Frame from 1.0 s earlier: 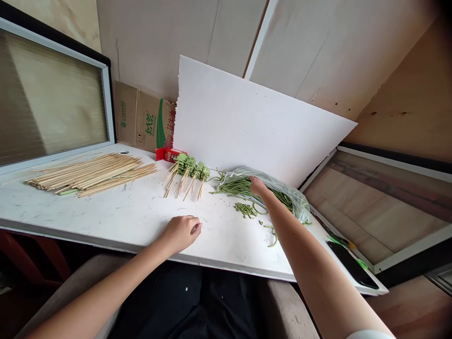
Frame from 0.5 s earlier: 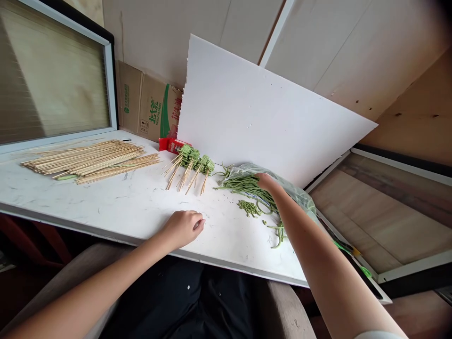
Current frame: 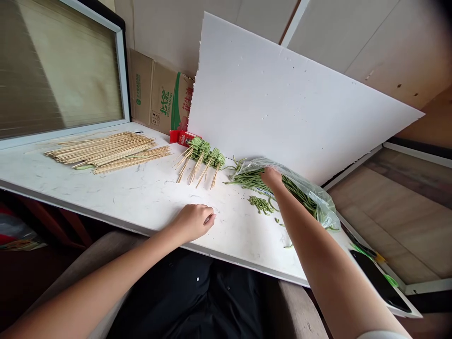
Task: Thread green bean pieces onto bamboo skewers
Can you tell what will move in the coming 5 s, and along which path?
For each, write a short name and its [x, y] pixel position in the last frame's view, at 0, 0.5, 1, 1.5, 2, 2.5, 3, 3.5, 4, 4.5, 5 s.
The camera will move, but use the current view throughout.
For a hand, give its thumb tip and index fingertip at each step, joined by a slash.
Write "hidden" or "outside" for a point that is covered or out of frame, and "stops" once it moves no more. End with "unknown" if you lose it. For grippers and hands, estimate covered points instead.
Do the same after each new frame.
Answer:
long green bean: hidden [268, 173] [292, 157] [321, 131] [239, 170] [218, 202] [220, 207] [234, 205] [227, 209] [215, 200] [214, 200]
left hand: [213, 216]/[206, 223] [214, 215]/[206, 224] [214, 216]/[206, 225] [213, 212]/[208, 220] [211, 190]/[212, 180] [196, 198]/[206, 205] [201, 199]/[208, 196] [236, 227]/[239, 228] [209, 206]/[221, 213] [237, 225]/[235, 224] [231, 225]/[229, 233]

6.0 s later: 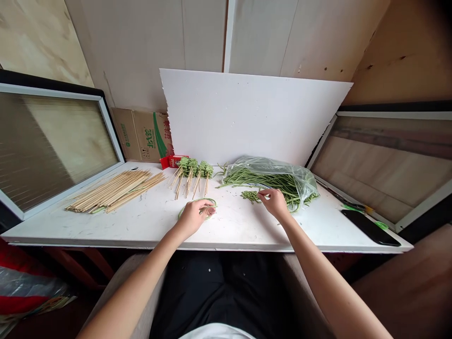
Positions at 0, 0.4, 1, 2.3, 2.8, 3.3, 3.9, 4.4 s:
long green bean: [206, 200] [212, 208] [213, 200] [215, 199] [211, 199] [207, 199] [209, 199] [204, 200]
left hand: [215, 208]/[215, 207] [212, 201]/[216, 202] [212, 210]/[210, 210] [222, 216]/[215, 212] [223, 216]/[221, 214] [220, 218]/[221, 223] [220, 213]/[221, 215] [224, 216]/[222, 208]
right hand: [259, 193]/[258, 194] [260, 194]/[256, 195] [237, 209]/[233, 205] [224, 219]/[224, 212] [225, 217]/[225, 213] [225, 217]/[225, 221] [237, 212]/[238, 211] [226, 217]/[223, 216]

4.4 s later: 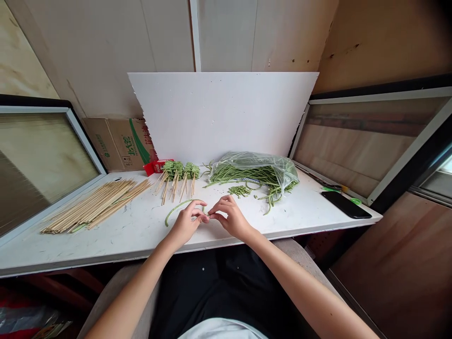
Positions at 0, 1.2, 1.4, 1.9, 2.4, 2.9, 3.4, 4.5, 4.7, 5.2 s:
left hand: [208, 215]/[207, 207] [209, 215]/[209, 215] [210, 218]/[209, 216] [211, 216]/[208, 216] [212, 219]/[207, 212] [211, 216]/[211, 215] [211, 214]/[211, 215] [212, 217]/[213, 209] [214, 217]/[210, 209] [213, 221]/[209, 210]
right hand: [209, 215]/[207, 214] [224, 205]/[223, 207] [228, 205]/[225, 207] [215, 217]/[212, 203] [211, 217]/[211, 215] [212, 216]/[213, 213] [212, 216]/[211, 214] [227, 200]/[227, 207] [229, 196]/[225, 201] [213, 219]/[209, 218]

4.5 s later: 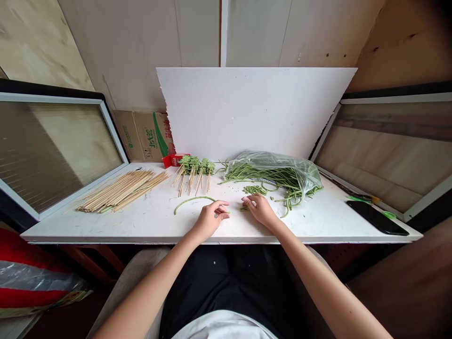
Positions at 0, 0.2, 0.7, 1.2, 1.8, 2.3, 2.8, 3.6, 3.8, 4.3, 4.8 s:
long green bean: [197, 198] [197, 198] [198, 198] [195, 200] [195, 200] [196, 200] [197, 199] [195, 202] [193, 203] [196, 212] [195, 211]
left hand: [229, 213]/[230, 206] [231, 214]/[227, 206] [230, 218]/[227, 206] [227, 214]/[228, 214] [224, 217]/[227, 223] [226, 215]/[226, 218] [228, 217]/[229, 218] [229, 217]/[227, 211] [225, 214]/[225, 212] [229, 215]/[229, 215] [225, 212]/[226, 216]
right hand: [244, 198]/[242, 205] [247, 195]/[242, 200] [230, 215]/[227, 214] [229, 216]/[229, 212] [232, 216]/[227, 220] [242, 204]/[242, 204] [250, 198]/[249, 202] [231, 212]/[229, 212] [233, 208]/[233, 208] [230, 211]/[229, 213] [240, 201]/[241, 203]

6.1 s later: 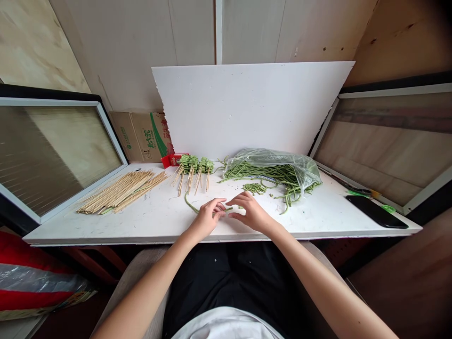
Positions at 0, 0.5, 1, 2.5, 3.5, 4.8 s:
left hand: [223, 212]/[227, 200] [228, 213]/[228, 213] [226, 214]/[225, 220] [231, 214]/[225, 209] [226, 215]/[228, 219] [225, 212]/[225, 200]
right hand: [229, 214]/[227, 206] [229, 212]/[228, 212] [226, 213]/[228, 215] [228, 218]/[225, 206] [228, 212]/[228, 217] [226, 216]/[222, 212]

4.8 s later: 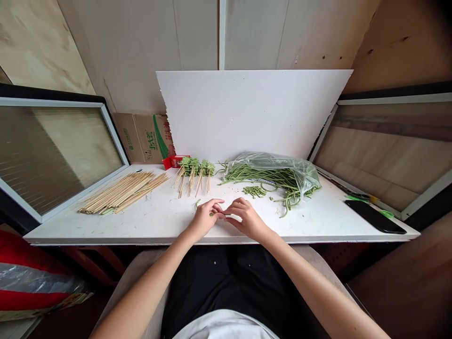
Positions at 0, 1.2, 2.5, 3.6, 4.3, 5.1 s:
long green bean: [199, 204] [213, 214] [225, 214] [224, 210] [227, 210] [215, 215]
left hand: [225, 214]/[226, 203] [224, 214]/[225, 217] [226, 215]/[228, 214] [225, 212]/[229, 211] [228, 213]/[228, 209] [222, 214]/[226, 216]
right hand: [227, 219]/[222, 214] [241, 203]/[243, 205] [230, 216]/[230, 213] [254, 193]/[252, 201] [232, 212]/[229, 209] [242, 202]/[244, 204]

